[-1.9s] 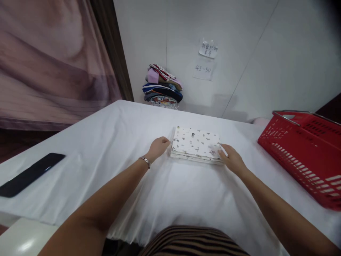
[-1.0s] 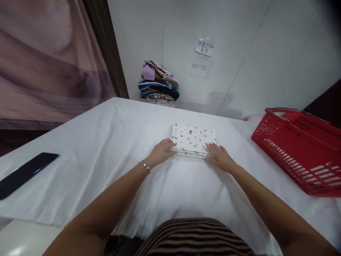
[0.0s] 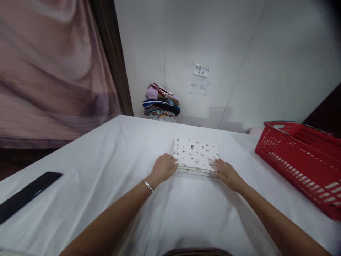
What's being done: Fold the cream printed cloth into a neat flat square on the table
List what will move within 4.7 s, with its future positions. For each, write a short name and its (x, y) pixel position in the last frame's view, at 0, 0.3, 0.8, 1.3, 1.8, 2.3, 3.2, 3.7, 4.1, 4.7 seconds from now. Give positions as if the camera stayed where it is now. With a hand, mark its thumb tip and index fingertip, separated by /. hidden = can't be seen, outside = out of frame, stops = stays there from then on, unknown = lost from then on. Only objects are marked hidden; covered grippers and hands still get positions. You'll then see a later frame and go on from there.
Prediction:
cream printed cloth: (196, 156) (195, 157) (193, 158) (194, 157) (188, 161) (191, 163) (194, 157) (192, 157) (193, 155) (194, 155)
left hand: (178, 165)/(179, 164) (186, 166)/(184, 159) (186, 167)/(184, 159) (186, 168)/(185, 160) (185, 168)/(184, 160) (186, 168)/(184, 160) (186, 167)/(184, 159) (185, 166)/(184, 159) (184, 165)/(183, 158) (215, 173)/(216, 162)
right hand: (216, 172)/(212, 162) (206, 158)/(206, 151) (191, 149)/(193, 143) (177, 147)/(178, 142) unknown

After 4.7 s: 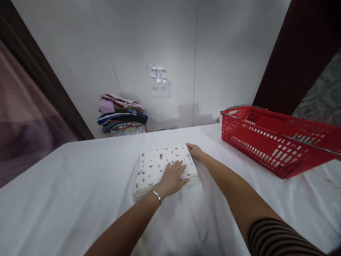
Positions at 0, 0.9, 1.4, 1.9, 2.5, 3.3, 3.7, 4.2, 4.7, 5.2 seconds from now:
left hand: (187, 180)/(186, 166) (187, 183)/(188, 169) (187, 181)/(188, 168) (182, 180)/(183, 172) (151, 191)/(153, 181) (160, 180)/(162, 183) (163, 183)/(169, 181) (170, 179)/(172, 180) (170, 178)/(172, 179) (170, 179)/(171, 182)
right hand: (189, 151)/(185, 144) (190, 147)/(185, 144) (195, 166)/(198, 172) (192, 171)/(199, 175) (194, 171)/(193, 168) (186, 173)/(184, 175) (186, 174)/(184, 174) (186, 174)/(182, 172) (184, 177)/(181, 176) (184, 175)/(181, 173)

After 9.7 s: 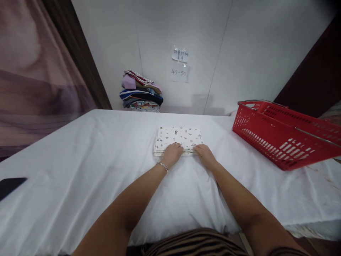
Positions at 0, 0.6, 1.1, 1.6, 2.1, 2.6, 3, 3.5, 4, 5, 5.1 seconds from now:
left hand: (183, 152)/(181, 154) (188, 152)/(187, 151) (188, 151)/(187, 151) (191, 152)/(191, 154) (192, 152)/(192, 153) (190, 150)/(192, 152) (191, 151)/(191, 152) (178, 151)/(184, 149) (178, 154)/(182, 153) (178, 156)/(180, 153) (176, 155)/(179, 154)
right hand: (199, 152)/(192, 150) (199, 151)/(192, 150) (199, 151)/(193, 150) (198, 150)/(192, 149) (197, 150)/(192, 148) (194, 154)/(191, 151) (195, 151)/(192, 151) (197, 151)/(193, 150) (197, 153)/(192, 152) (190, 155)/(185, 151) (190, 157)/(184, 151)

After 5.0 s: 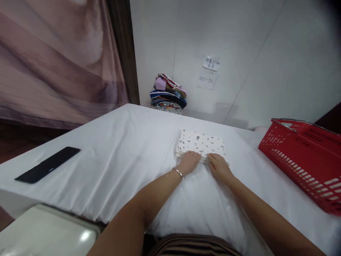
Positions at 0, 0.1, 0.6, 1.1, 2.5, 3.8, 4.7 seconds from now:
left hand: (198, 160)/(200, 158) (197, 159)/(199, 158) (176, 149)/(177, 152) (177, 151)/(177, 154) (175, 153)/(177, 154) stops
right hand: (210, 162)/(206, 157) (210, 164)/(205, 157) (189, 152)/(185, 153) (182, 149)/(181, 153) (179, 153)/(180, 152) (181, 153)/(179, 152) (180, 155)/(179, 155)

